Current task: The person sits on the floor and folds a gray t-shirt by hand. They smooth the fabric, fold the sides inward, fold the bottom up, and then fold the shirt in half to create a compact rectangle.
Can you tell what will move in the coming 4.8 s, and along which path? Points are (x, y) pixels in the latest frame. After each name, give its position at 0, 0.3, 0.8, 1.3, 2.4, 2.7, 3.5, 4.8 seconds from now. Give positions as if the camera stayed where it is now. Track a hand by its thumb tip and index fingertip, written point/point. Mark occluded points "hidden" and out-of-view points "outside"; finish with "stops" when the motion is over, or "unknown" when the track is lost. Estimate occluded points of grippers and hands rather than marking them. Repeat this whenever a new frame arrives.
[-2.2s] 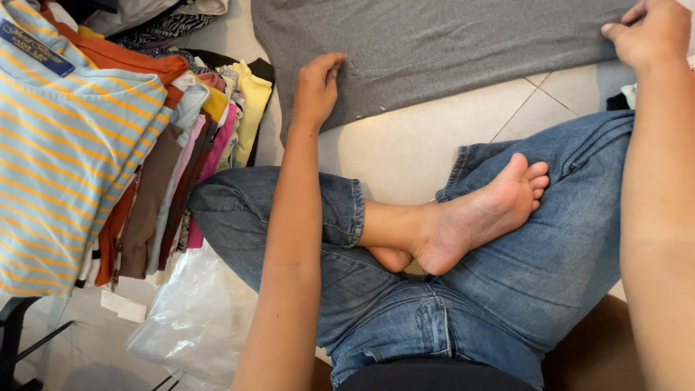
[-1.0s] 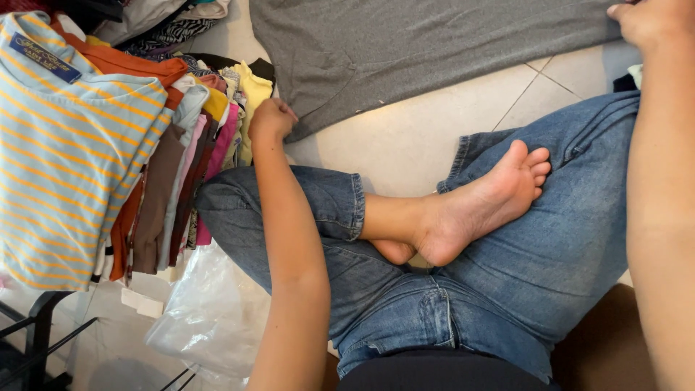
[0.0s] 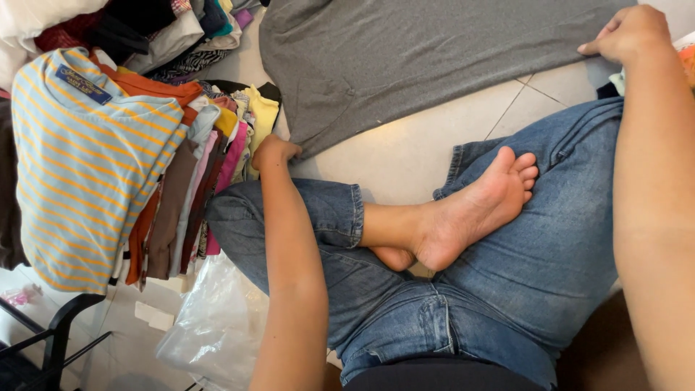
gray t-shirt: (429, 54) (434, 62) (449, 62) (478, 64) (472, 77) (467, 76) (473, 66) (470, 76)
left hand: (301, 153)/(282, 150) (317, 127)/(313, 129) (357, 109)/(348, 117) (364, 50)/(393, 3) (332, 97)/(338, 100) (324, 109)/(335, 101) (328, 104)/(331, 100) (300, 88)/(294, 85)
right hand: (577, 50)/(601, 47) (595, 41)/(615, 45) (624, 23)/(642, 25) outside (649, 8)/outside outside outside outside

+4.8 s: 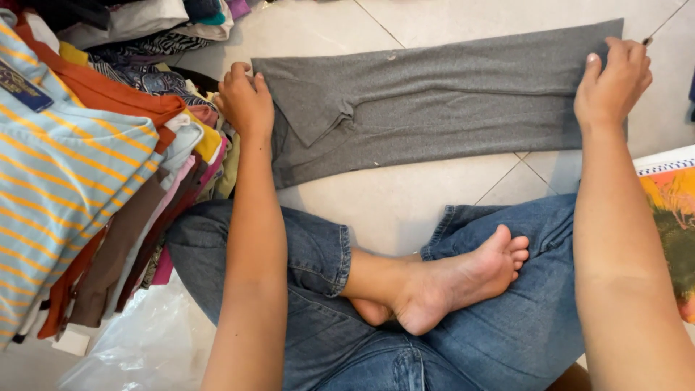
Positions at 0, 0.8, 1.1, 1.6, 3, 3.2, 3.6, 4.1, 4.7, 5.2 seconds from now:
gray t-shirt: (434, 104) (437, 121) (436, 126) (445, 119) (443, 118) (449, 110) (449, 105) (447, 101) (444, 95) (436, 94)
left hand: (256, 74)/(250, 69) (256, 75)/(254, 69) (244, 83)/(238, 72) (347, 82)/(332, 50) (413, 112)/(412, 75) (431, 131)/(422, 95) (438, 137)/(431, 97) (436, 134)/(431, 97) (446, 158)/(449, 120) (444, 166)/(455, 135)

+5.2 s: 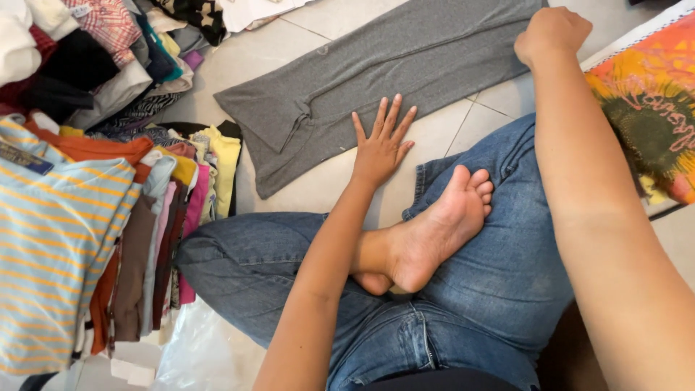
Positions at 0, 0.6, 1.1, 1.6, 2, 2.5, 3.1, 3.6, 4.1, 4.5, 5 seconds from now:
gray t-shirt: (391, 78) (391, 66) (387, 65) (385, 65) (367, 60) (368, 47) (361, 63) (297, 93) (317, 96) (333, 89) (325, 90)
left hand: (415, 141)/(415, 109) (311, 155)/(306, 123) (265, 161)/(248, 162) (254, 149)/(236, 137) (307, 115)/(283, 86) (310, 101)/(291, 82) (303, 86)/(299, 70) (298, 89)/(338, 79) (314, 95)/(340, 90) (329, 84)/(352, 83) (271, 87)/(291, 87)
right hand: (526, 31)/(540, 36) (437, 66)/(459, 70) (439, 60)/(466, 58) (441, 60)/(468, 61) (484, 2)/outside outside outside (313, 87)/(313, 58) (406, 69)/(417, 69) (421, 71)/(440, 70) (411, 66)/(435, 66)

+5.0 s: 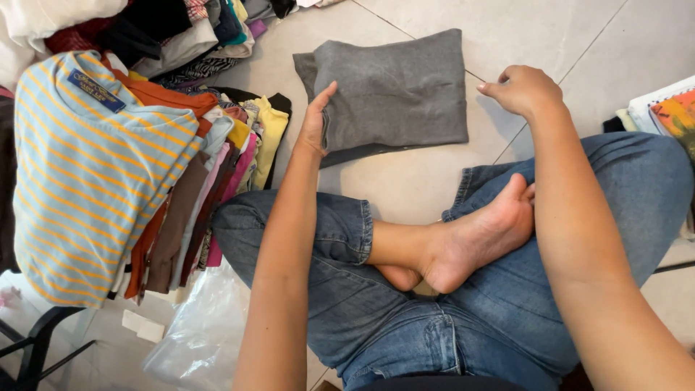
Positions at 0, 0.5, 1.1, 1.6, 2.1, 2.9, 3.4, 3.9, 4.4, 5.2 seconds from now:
gray t-shirt: (386, 96) (384, 97) (384, 97) (383, 99) (381, 102) (395, 108) (399, 108) (405, 110) (406, 114) (410, 116)
left hand: (334, 85)/(351, 87) (321, 93)/(335, 92) (319, 100)/(333, 102) (316, 100)/(329, 102) (316, 116)/(303, 102) (458, 148)/(479, 134) (476, 139)/(479, 148) (482, 149)/(485, 158) (483, 160)/(487, 162) (478, 167)/(491, 161)
right hand: (480, 84)/(502, 88) (482, 85)/(504, 84) (486, 86)/(509, 84) (485, 88)/(508, 85) (485, 89)/(507, 84) (464, 82)/(470, 86) (469, 81)/(479, 85) (478, 55)/(489, 63) (475, 59)/(482, 63) unknown

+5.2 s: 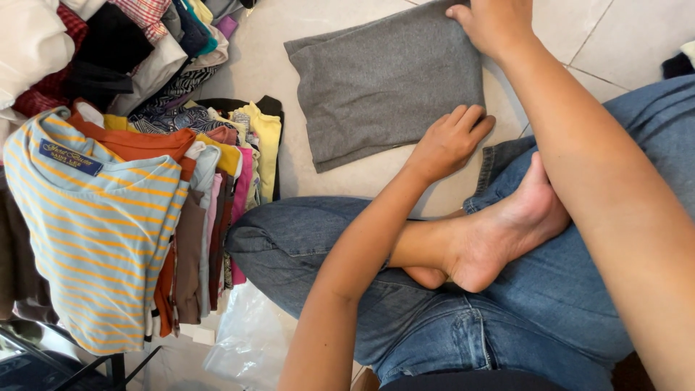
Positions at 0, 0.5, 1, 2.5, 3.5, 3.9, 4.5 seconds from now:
gray t-shirt: (387, 85) (376, 72) (370, 76) (365, 83) (362, 64) (369, 55) (371, 46)
left hand: (474, 131)/(487, 122) (351, 72)/(346, 45) (347, 70)/(330, 42) (368, 75)/(350, 42) (469, 134)/(474, 94) (473, 131)/(481, 89) (475, 124)/(482, 79)

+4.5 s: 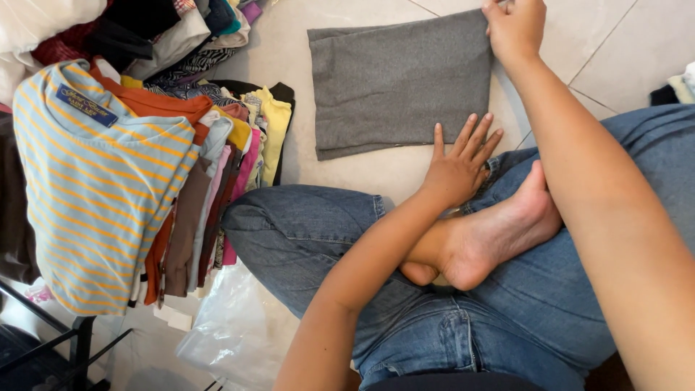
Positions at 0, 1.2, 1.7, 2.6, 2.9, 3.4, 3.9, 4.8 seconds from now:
gray t-shirt: (399, 85) (381, 87) (383, 91) (380, 97) (376, 101) (378, 100) (381, 94) (374, 93)
left hand: (489, 170)/(501, 130) (344, 73)/(314, 46) (376, 100)/(377, 101) (302, 152)/(309, 155) (307, 148)/(293, 149) (306, 126)/(309, 121) (302, 116)/(298, 104) (396, 132)/(393, 93)
right hand: (488, 3)/(493, 21) (425, 50)/(450, 20) (387, 111)/(377, 99) (453, 139)/(475, 150) (426, 136)/(435, 151) (439, 110)/(454, 119) (480, 58)/(487, 71) (408, 84)/(422, 31)

